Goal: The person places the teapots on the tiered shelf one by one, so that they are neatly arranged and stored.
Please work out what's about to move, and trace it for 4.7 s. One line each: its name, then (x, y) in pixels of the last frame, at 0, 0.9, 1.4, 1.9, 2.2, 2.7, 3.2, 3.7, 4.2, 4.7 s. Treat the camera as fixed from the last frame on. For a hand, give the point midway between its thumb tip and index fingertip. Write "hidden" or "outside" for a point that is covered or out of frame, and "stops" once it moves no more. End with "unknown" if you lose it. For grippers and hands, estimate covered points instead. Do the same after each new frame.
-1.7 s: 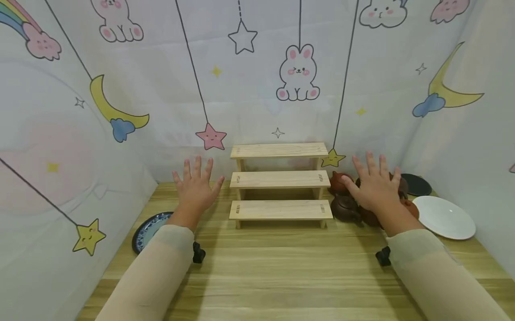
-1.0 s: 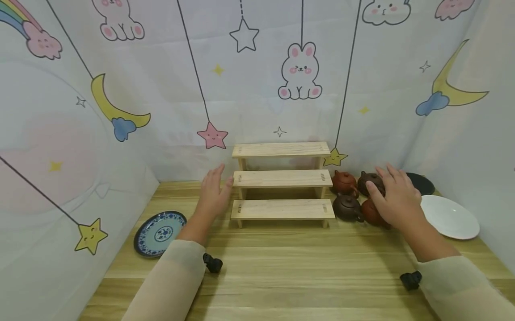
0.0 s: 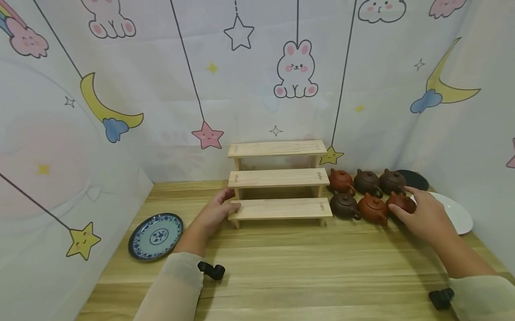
red clay teapot: (400, 205) (400, 205) (385, 185) (329, 172) (301, 158) (267, 140) (260, 141) stops
right hand: (389, 194) (391, 201) (372, 183) (320, 169) (292, 154) (260, 138) (251, 140) (262, 137) (300, 165) (347, 178)

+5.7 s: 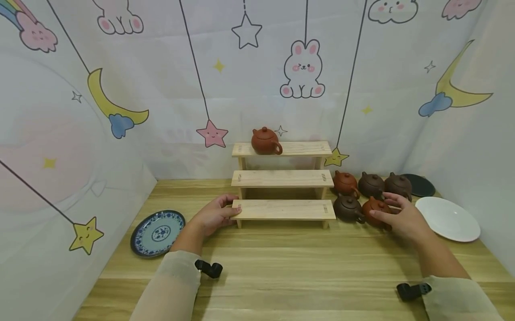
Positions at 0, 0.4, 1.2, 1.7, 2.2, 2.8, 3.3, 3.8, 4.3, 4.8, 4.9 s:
red clay teapot: (377, 211) (376, 211) (377, 210) (371, 194) (339, 186) (312, 150) (303, 141) stops
right hand: (369, 201) (369, 206) (370, 206) (364, 190) (332, 182) (307, 147) (296, 140) (295, 138) (313, 146) (335, 172) (338, 176)

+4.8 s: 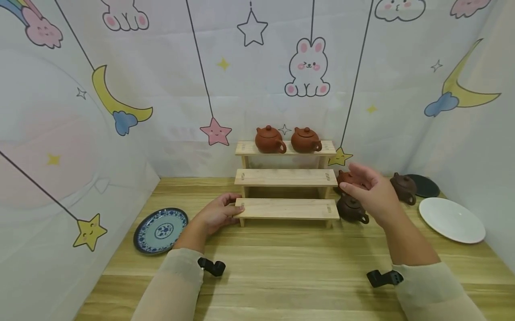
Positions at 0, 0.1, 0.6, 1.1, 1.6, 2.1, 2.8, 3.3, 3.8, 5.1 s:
dark brown clay teapot: (351, 209) (351, 209) (351, 209) (351, 209) (350, 208) (350, 207) (347, 193) (302, 184) (269, 174) (264, 172)
right hand: (339, 172) (342, 176) (349, 188) (346, 198) (344, 202) (344, 202) (340, 187) (297, 180) (264, 170) (272, 169)

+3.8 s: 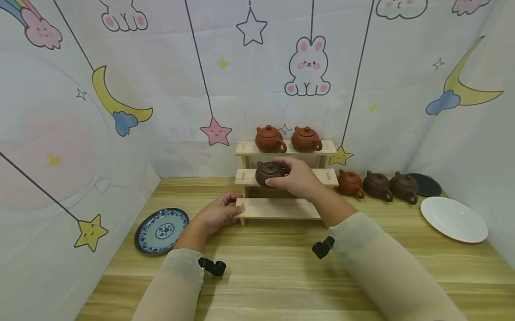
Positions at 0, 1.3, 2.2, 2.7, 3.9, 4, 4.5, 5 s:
dark brown clay teapot: (403, 185) (403, 185) (403, 185) (403, 185) (404, 186) (406, 185) (416, 187) (391, 197)
right hand: (264, 170) (272, 169) (374, 192) (405, 179) (398, 178) (400, 178) (412, 180) (383, 192)

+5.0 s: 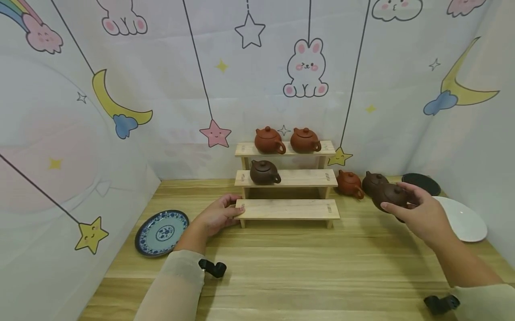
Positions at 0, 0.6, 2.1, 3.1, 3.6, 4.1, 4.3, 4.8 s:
dark brown clay teapot: (389, 197) (345, 202) (305, 172) stops
right hand: (382, 193) (337, 196) (304, 165) (377, 175) (370, 177) (368, 178) (368, 177) (374, 181)

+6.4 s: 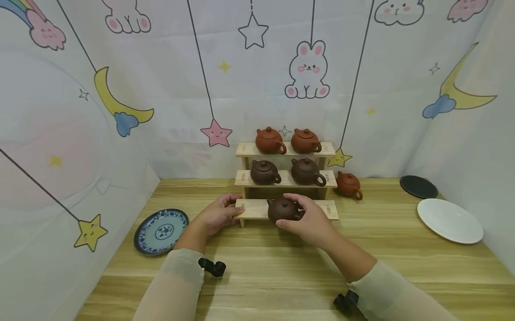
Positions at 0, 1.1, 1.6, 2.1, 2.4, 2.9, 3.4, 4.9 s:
dark brown clay teapot: (282, 210) (268, 203) stops
red clay teapot: (348, 185) (348, 185) (348, 185) (348, 185) (348, 185) (348, 185) (348, 183) (345, 203)
right hand: (275, 207) (264, 198) (302, 202) (346, 190) (350, 182) (344, 178) (342, 179) (339, 198)

